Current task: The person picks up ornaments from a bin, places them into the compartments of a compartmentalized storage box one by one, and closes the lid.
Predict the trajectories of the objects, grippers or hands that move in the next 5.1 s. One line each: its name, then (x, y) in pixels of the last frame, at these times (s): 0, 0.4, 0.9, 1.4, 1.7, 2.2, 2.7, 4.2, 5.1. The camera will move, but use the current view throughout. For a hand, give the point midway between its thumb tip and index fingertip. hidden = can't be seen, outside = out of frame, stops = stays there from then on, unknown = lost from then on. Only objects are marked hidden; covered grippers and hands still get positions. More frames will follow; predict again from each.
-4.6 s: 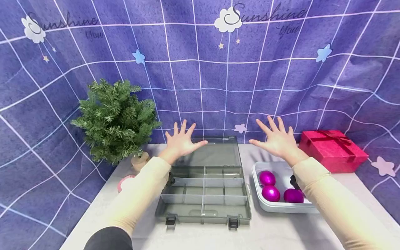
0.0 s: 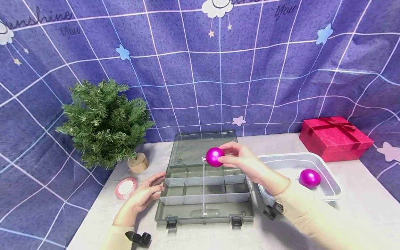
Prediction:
magenta ball ornament: (215, 157) (185, 163) (179, 168) (183, 173) (179, 176) stops
magenta ball ornament: (273, 188) (273, 188) (273, 188) (273, 188) (273, 188) (273, 188) (273, 188) (274, 184) (238, 163)
right hand: (215, 155) (184, 160) (177, 166) (182, 171) (187, 171) (192, 162) (220, 167) (268, 182) (235, 160)

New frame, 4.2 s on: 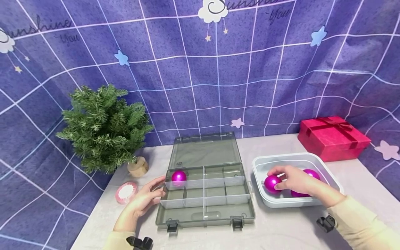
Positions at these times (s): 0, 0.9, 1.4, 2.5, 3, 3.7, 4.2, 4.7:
magenta ball ornament: (273, 184) (237, 164) (227, 169) (227, 174) stops
magenta ball ornament: (312, 176) (312, 176) (312, 176) (312, 176) (312, 176) (312, 176) (299, 177) (295, 171)
right hand: (267, 183) (234, 161) (223, 166) (223, 162) (262, 151) (296, 163) (293, 174) (292, 170)

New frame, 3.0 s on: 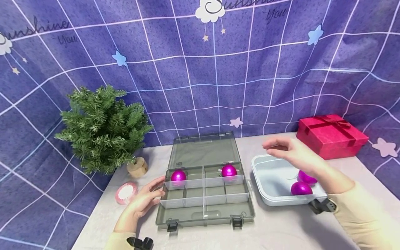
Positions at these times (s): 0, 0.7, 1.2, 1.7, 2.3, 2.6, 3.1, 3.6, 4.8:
magenta ball ornament: (307, 177) (307, 177) (297, 175) (294, 170) (255, 156) (225, 163) (183, 180) (174, 190) (174, 193)
right hand: (260, 149) (295, 161) (291, 172) (290, 168) (253, 153) (221, 161) (179, 178) (168, 188) (173, 187)

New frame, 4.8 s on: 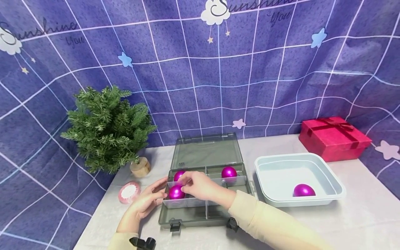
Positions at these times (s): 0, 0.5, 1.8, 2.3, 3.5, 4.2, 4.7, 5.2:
magenta ball ornament: (304, 191) (304, 191) (304, 191) (303, 191) (279, 168) (226, 167) (199, 176) (196, 188)
right hand: (176, 186) (208, 172) (291, 175) (292, 183) (274, 163) (222, 163) (195, 172) (190, 184)

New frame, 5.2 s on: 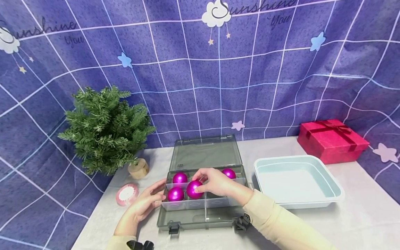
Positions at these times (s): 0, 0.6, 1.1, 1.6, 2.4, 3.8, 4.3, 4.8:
translucent gray storage box lid: (206, 153) (206, 153) (206, 153) (206, 153) (206, 152) (203, 141) (201, 144) (203, 157)
left hand: (161, 189) (160, 189) (160, 188) (157, 167) (164, 148) (157, 140) (151, 147) (147, 159)
right hand: (189, 186) (190, 189) (194, 183) (224, 139) (238, 137) (239, 134) (243, 136) (243, 148)

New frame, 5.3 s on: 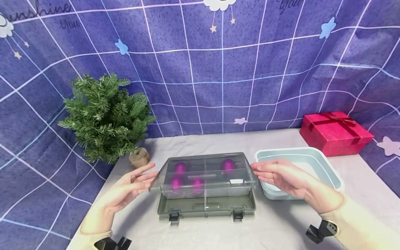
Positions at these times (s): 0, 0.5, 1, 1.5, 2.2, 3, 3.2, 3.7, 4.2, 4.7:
translucent gray storage box lid: (204, 174) (206, 184) stops
left hand: (146, 174) (149, 186) (157, 175) (214, 197) (219, 204) stops
right hand: (251, 166) (245, 173) (244, 175) (245, 176) (245, 181) (238, 228) (238, 226) (239, 224) (239, 215) (230, 204)

